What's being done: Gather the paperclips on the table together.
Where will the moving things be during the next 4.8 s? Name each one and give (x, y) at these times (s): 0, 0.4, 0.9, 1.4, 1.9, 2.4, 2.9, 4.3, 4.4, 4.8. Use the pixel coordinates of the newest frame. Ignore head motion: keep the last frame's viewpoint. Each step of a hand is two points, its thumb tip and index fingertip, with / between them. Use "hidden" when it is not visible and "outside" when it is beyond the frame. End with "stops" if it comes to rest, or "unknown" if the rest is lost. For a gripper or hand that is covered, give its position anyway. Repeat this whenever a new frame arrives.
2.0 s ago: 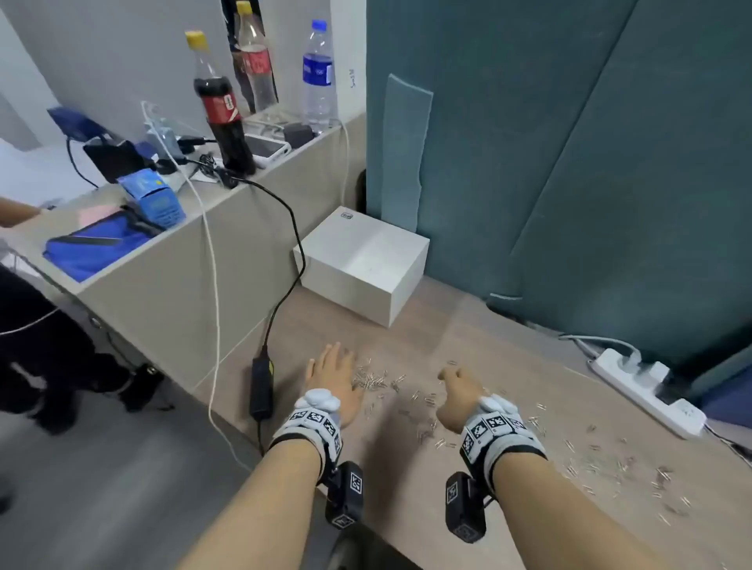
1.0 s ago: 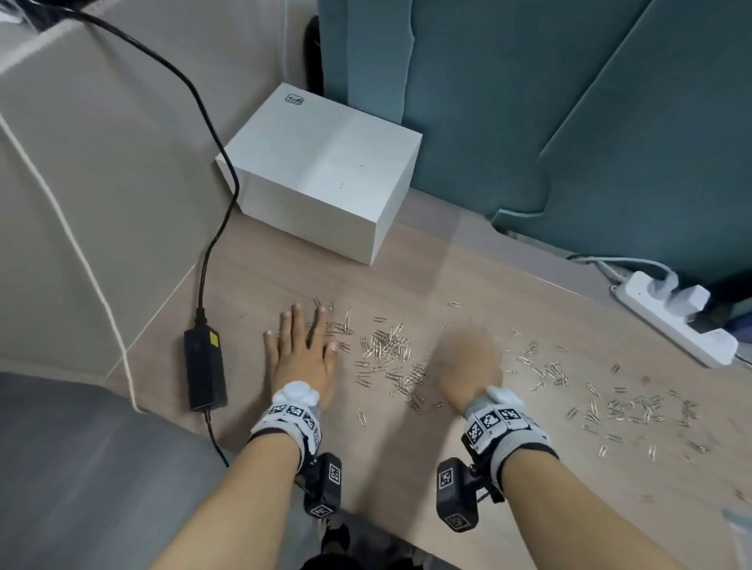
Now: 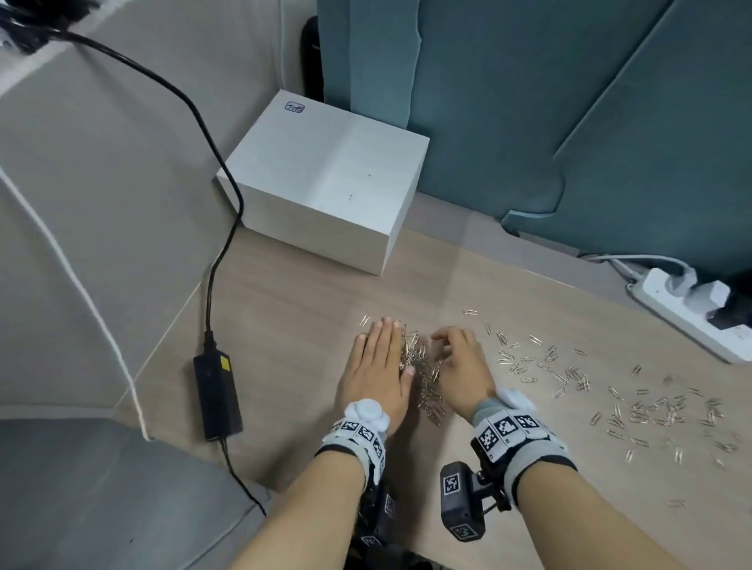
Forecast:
silver paperclips: (421, 367) (444, 367) (481, 366) (507, 365) (551, 375) (634, 405) (695, 402) (678, 430) (665, 435) (611, 442)
left hand: (408, 368)/(394, 326) (421, 398)/(409, 351) (434, 350)/(419, 312) (494, 374)/(491, 331) (550, 382)/(549, 344) (629, 418)/(632, 377) (682, 414)/(685, 378) (669, 428)/(692, 407) (657, 430)/(680, 410) (591, 424)/(614, 399)
right hand: (452, 365)/(430, 340) (520, 397)/(504, 368) (546, 403)/(546, 364) (530, 399)/(530, 349) (584, 405)/(581, 363) (654, 424)/(649, 395) (715, 439)/(714, 402) (677, 455)/(707, 418) (659, 462)/(689, 425) (641, 497)/(699, 484)

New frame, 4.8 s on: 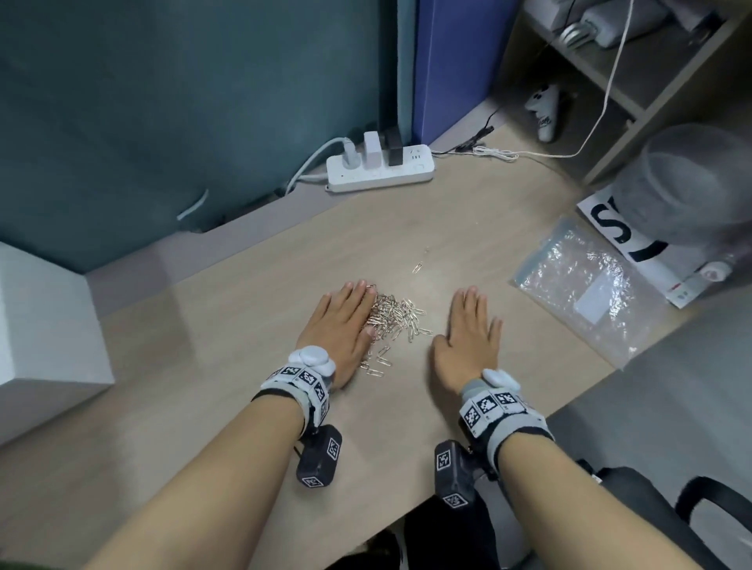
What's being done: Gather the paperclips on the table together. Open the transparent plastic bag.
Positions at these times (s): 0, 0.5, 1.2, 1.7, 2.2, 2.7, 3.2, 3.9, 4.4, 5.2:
silver paperclips: (391, 323) (353, 337) (355, 330) (348, 334) (354, 325) (353, 315) (365, 319) (349, 324) stops
transparent zip plastic bag: (589, 290) (589, 290) (589, 290) (589, 290) (589, 290) (589, 290) (589, 290) (589, 290) (599, 285) (462, 281)
left hand: (369, 326)/(371, 289) (335, 361)/(312, 321) (318, 351)/(289, 323) (281, 386)/(251, 359) (367, 348)/(324, 309) (371, 333)/(328, 299) (402, 348)/(343, 290) (428, 302)/(426, 272) (446, 304)/(447, 307) (423, 313)/(426, 317)
right hand: (443, 336)/(464, 290) (416, 309)/(428, 263) (393, 345)/(381, 313) (399, 338)/(386, 302) (386, 316)/(377, 299) (392, 321)/(360, 302) (384, 309)/(364, 291) (496, 289)/(491, 261) (521, 284)/(530, 264) (431, 319)/(439, 315)

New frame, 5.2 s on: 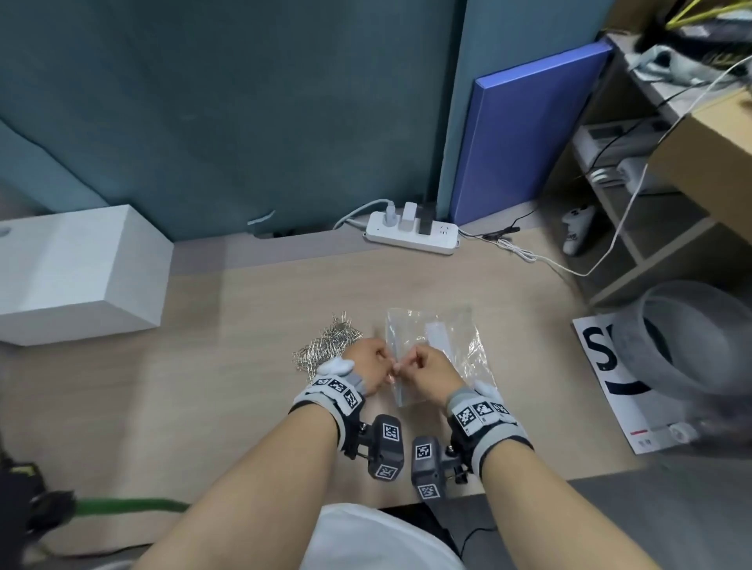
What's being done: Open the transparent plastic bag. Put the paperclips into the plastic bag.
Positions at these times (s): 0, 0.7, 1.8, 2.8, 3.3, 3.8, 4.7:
transparent zip plastic bag: (438, 348) (439, 356) (447, 374) (448, 369) (438, 348) (453, 344) (448, 348)
left hand: (389, 361)/(390, 366) (394, 375)/(399, 376) (394, 391)/(396, 387) (419, 382)/(417, 344) (424, 362)/(415, 328) (359, 366)/(343, 328) (376, 328)/(375, 328)
right hand: (394, 369)/(402, 369) (408, 368)/(419, 372) (425, 383)/(430, 383) (433, 375)/(431, 361) (429, 370)/(427, 334) (434, 345)/(427, 324) (433, 343)/(418, 312)

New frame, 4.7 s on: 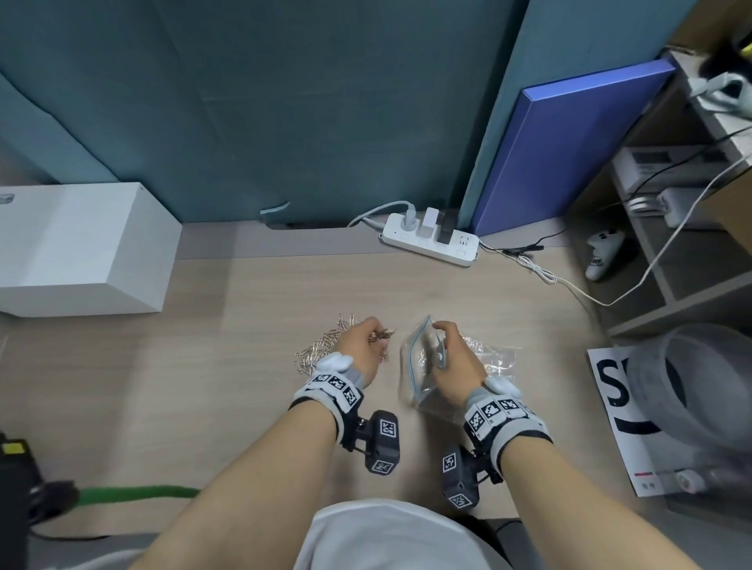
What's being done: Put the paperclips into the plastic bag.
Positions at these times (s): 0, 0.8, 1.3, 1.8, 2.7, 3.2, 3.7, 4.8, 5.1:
silver paperclips: (329, 343) (329, 346) (329, 346) (329, 346) (329, 346) (315, 339) (325, 351) (330, 355) (324, 358)
transparent zip plastic bag: (456, 365) (462, 351) (457, 315) (473, 294) (452, 329) (433, 332) (423, 331) (421, 333) (416, 337)
left hand: (385, 339)/(384, 339) (425, 349)/(426, 343) (428, 300)/(433, 291) (439, 294)/(449, 270) (425, 356)/(426, 323) (366, 360)/(355, 325) (324, 365)/(344, 345) (344, 346)/(343, 329) (346, 372)/(332, 341)
right hand: (443, 362)/(430, 328) (447, 359)/(435, 324) (489, 303)/(474, 285) (500, 291)/(487, 265) (439, 339)/(449, 323) (428, 347)/(421, 324) (414, 338)/(415, 311) (411, 347)/(402, 311) (399, 354)/(393, 316)

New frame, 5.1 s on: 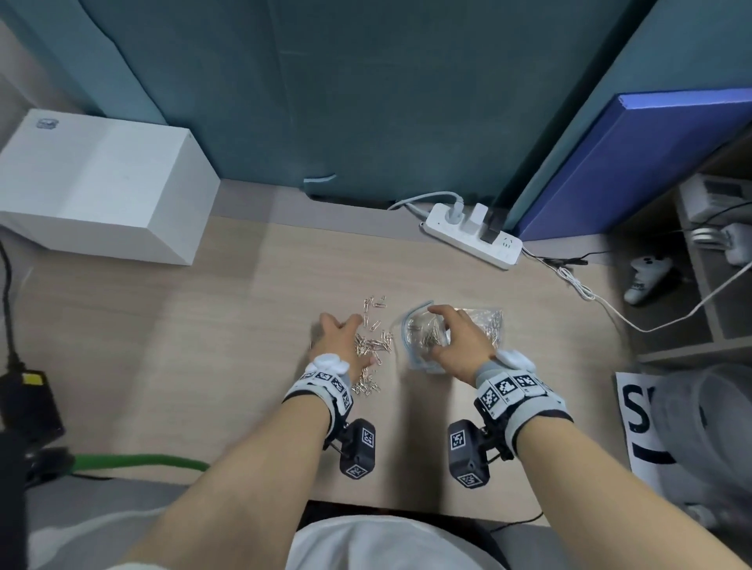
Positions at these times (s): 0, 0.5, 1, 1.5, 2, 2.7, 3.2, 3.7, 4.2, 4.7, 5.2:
silver paperclips: (370, 344) (367, 355) (362, 351) (370, 357) (377, 350) (371, 348) (329, 345) (345, 339) (369, 328) (373, 328) (377, 327)
transparent zip plastic bag: (450, 335) (442, 347) (445, 348) (443, 348) (445, 346) (449, 344) stops
left hand: (371, 359)/(361, 325) (351, 343)/(357, 343) (394, 337)/(395, 331) (366, 363)/(363, 346) (389, 344)/(385, 342) (388, 322)/(390, 290) (405, 378)/(407, 337) (380, 340)/(379, 306) (381, 344)/(359, 307) (400, 335)/(388, 296) (386, 346)/(387, 321)
right hand: (431, 349)/(429, 310) (426, 360)/(423, 321) (434, 368)/(423, 324) (432, 366)/(425, 324) (436, 365)/(425, 323) (445, 360)/(434, 321) (452, 357)/(446, 318) (450, 363)/(445, 323) (447, 364)/(444, 324) (448, 364)/(444, 324) (443, 360)/(439, 320)

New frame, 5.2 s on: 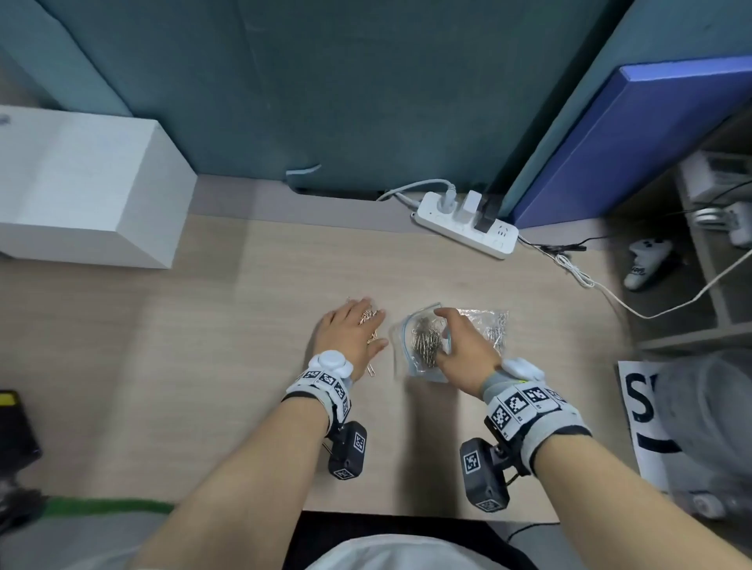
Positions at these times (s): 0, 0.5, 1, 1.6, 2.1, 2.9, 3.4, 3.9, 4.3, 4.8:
silver paperclips: (369, 326) (366, 346) (391, 325) (365, 337) (372, 346) (377, 341) (377, 350) (375, 356) (350, 351) (360, 352)
transparent zip plastic bag: (450, 340) (447, 335) (449, 335) (447, 337) (447, 338) (461, 338) (462, 336) (449, 340) (435, 337) (434, 340)
left hand: (380, 341)/(380, 314) (348, 332)/(360, 327) (408, 334)/(410, 326) (373, 369)/(365, 315) (351, 344)/(358, 338) (373, 324)/(401, 302) (383, 345)/(386, 330) (376, 353)/(377, 349) (354, 380)/(353, 336) (338, 350)/(348, 347)
right hand: (440, 354)/(434, 312) (435, 350)/(431, 308) (435, 349)/(432, 307) (434, 350)/(429, 308) (434, 353)/(429, 311) (453, 351)/(449, 309) (448, 346)/(446, 305) (435, 352)/(432, 311) (421, 350)/(416, 308) (421, 355)/(417, 312)

